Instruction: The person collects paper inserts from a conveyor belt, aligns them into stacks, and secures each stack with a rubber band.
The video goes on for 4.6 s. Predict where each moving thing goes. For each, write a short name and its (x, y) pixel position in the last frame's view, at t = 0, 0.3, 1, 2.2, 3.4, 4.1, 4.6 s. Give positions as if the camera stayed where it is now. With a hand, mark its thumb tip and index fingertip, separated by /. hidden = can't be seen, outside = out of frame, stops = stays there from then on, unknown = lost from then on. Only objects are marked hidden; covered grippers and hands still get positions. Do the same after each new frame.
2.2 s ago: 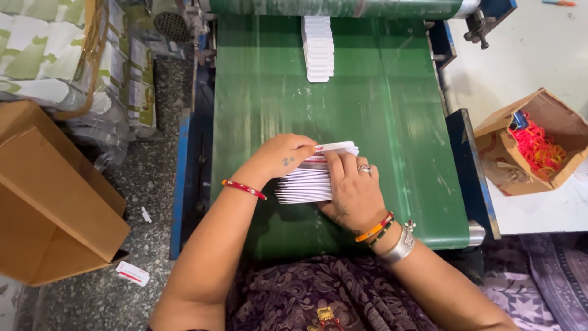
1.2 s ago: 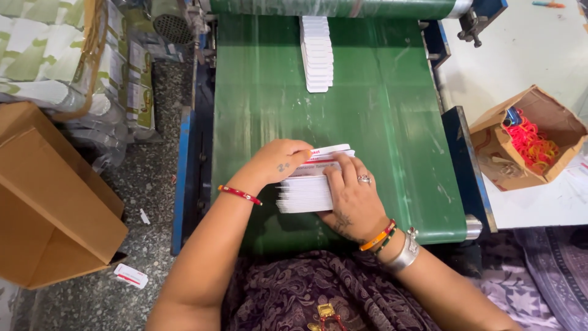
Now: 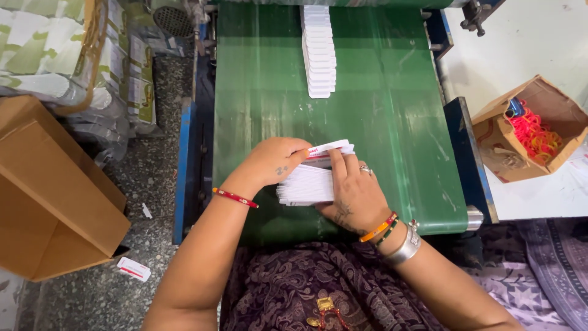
stack of white paper inserts: (311, 177) (310, 178) (307, 178) (302, 190) (318, 194) (343, 79) (345, 54)
row of white paper inserts: (319, 53) (319, 53) (319, 53) (319, 53) (319, 53) (311, 44) (311, 48)
left hand: (307, 153)/(312, 151) (307, 152)/(310, 152) (305, 156)/(307, 158) (303, 164)/(302, 168) (314, 208)/(309, 182) (312, 64)/(313, 80) (299, 32)/(309, 40)
right hand: (320, 207)/(334, 147) (325, 202)/(332, 165) (317, 195)/(323, 148) (318, 210)/(312, 157) (324, 211)/(324, 178) (357, 74)/(335, 71) (357, 46)/(338, 46)

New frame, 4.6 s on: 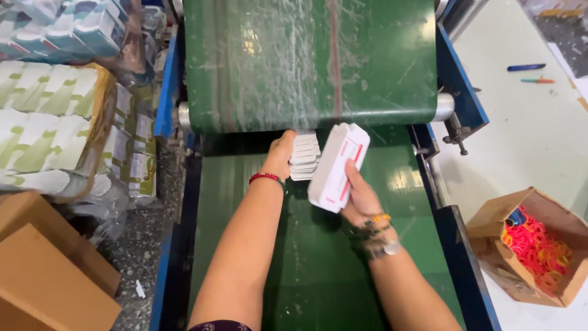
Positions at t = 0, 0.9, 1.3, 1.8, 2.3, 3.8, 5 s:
stack of white paper inserts: (338, 167) (329, 278) (342, 276) (317, 293) (303, 295) (338, 278) (352, 268)
left hand: (293, 133)/(304, 138) (315, 271)/(327, 239) (320, 309)/(326, 234) (305, 323)/(319, 251) (300, 314)/(275, 245) (314, 307)/(318, 250) (337, 299)/(335, 244)
right hand: (350, 163)/(331, 157) (339, 308)/(333, 267) (370, 299)/(397, 223) (320, 323)/(309, 254) (322, 317)/(317, 256) (394, 299)/(397, 275) (539, 245)/(534, 248)

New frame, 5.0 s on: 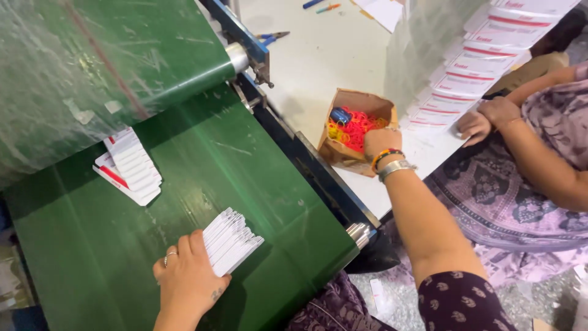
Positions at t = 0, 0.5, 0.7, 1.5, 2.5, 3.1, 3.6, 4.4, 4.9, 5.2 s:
stack of white paper inserts: (227, 243) (200, 259) (205, 318) outside (139, 314) (199, 311) (208, 304) (434, 189) (404, 173) (404, 173)
yellow rubber band: hidden (281, 203) (278, 213) (265, 263) hidden hidden hidden hidden hidden hidden
stack of red-striped paper inserts: (130, 171) (130, 171) (130, 171) (130, 171) (130, 171) (130, 171) (130, 171) (165, 224) outside outside
left hand: (226, 277)/(199, 232) (197, 305)/(210, 248) outside/(210, 303) outside/(171, 329) outside/(137, 293) outside/(115, 310) (161, 329)/(151, 294) (141, 219)/(126, 233) (113, 313)/(107, 324) outside
right hand: (372, 141)/(373, 145) (288, 202)/(288, 190) (228, 294)/(221, 274) (287, 250)/(288, 254) (273, 323)/(245, 316) (234, 323)/(225, 238) (232, 328)/(215, 258) (422, 200)/(455, 194) (306, 230)/(306, 215) (176, 328)/(182, 290)

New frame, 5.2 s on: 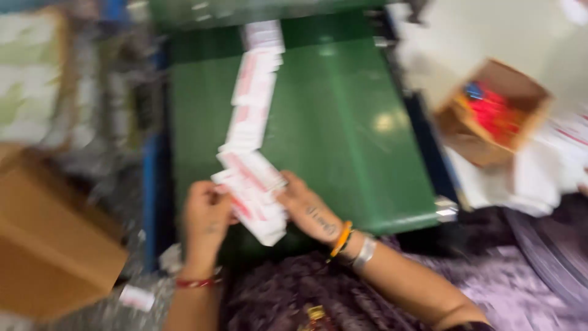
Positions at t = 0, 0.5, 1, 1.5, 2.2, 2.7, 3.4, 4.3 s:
stack of red-striped paper inserts: (253, 195) (188, 242) (250, 210) (246, 208) (286, 190) (290, 182) (291, 183) (267, 176)
left hand: (228, 191)/(221, 189) (248, 219)/(263, 203) (244, 192)/(262, 179) (287, 205)/(314, 199) (301, 211)/(329, 202) (295, 195)/(321, 186) (286, 194)/(324, 199) (276, 189)/(299, 180)
right hand: (277, 194)/(282, 173) (264, 226)/(256, 212) (326, 186)/(318, 170) (305, 199)/(306, 173) (337, 179)/(336, 161) (337, 186)/(333, 170) (327, 197)/(324, 181) (321, 197)/(327, 187)

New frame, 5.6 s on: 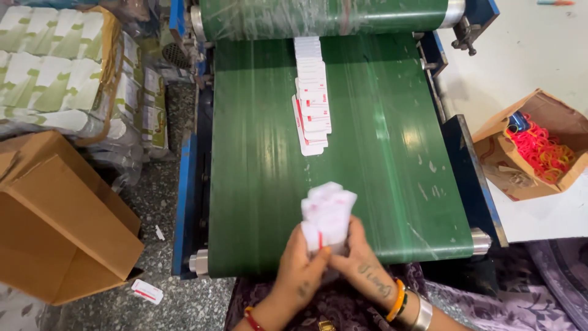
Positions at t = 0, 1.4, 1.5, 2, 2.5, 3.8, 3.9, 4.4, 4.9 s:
stack of red-striped paper inserts: (327, 219) (335, 205) (325, 210) (321, 221) (321, 225) (358, 207) (381, 194) (377, 203) (366, 216)
small bunch of red-striped paper inserts: hidden (300, 219) (295, 213) (294, 243) (289, 257) hidden hidden hidden hidden
long row of paper inserts: (312, 97) (312, 97) (312, 97) (312, 97) (312, 97) (312, 97) (312, 97) (312, 97) (320, 116)
left hand: (326, 249)/(318, 222) (293, 209)/(279, 186) (296, 222)/(285, 203) (286, 232)/(276, 216) (284, 257)/(271, 240) (310, 209)/(295, 188) (303, 201)/(296, 193) (314, 185)/(312, 182) (322, 173)/(322, 173)
right hand: (325, 258)/(334, 219) (336, 213)/(327, 199) (325, 217)/(317, 204) (323, 228)/(316, 214) (319, 237)/(311, 221) (362, 218)/(366, 201) (383, 197)/(404, 174) (379, 204)/(396, 178) (368, 218)/(379, 188)

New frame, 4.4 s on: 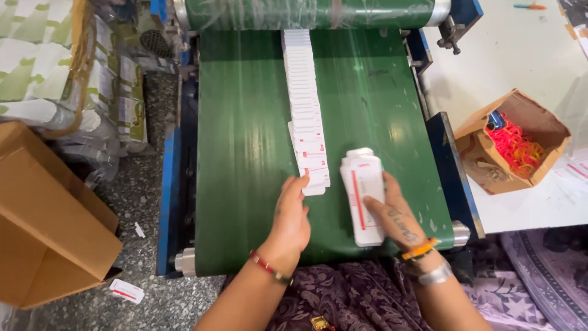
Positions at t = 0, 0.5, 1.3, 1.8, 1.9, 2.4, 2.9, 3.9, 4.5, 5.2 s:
stack of red-striped paper inserts: (364, 197) (353, 210) (378, 221) (367, 130) (353, 127) (369, 180) (343, 164) (315, 172) (368, 179) (357, 182)
long row of paper inserts: (305, 112) (306, 114) (311, 58) (328, 93) (339, 97) hidden hidden hidden hidden hidden
short row of white paper inserts: hidden hidden hidden (295, 55) (295, 55) (295, 55) (295, 55) (295, 55) (298, 64) (324, 114)
left hand: (301, 180)/(299, 177) (309, 168)/(309, 168) (292, 37)/(309, 48) (318, 131)/(305, 111) (329, 150)/(314, 121) (361, 210)/(333, 114) (334, 180)/(347, 127) (307, 198)/(312, 132) (284, 65)/(290, 66) (304, 120)/(298, 120)
right hand: (365, 198)/(382, 172) (355, 213)/(366, 182) (382, 230)/(389, 207) (371, 134)/(366, 114) (357, 129)/(352, 111) (348, 212)/(404, 134) (394, 196)/(416, 145) (317, 198)/(316, 139) (373, 198)/(384, 160) (370, 203)/(368, 161)

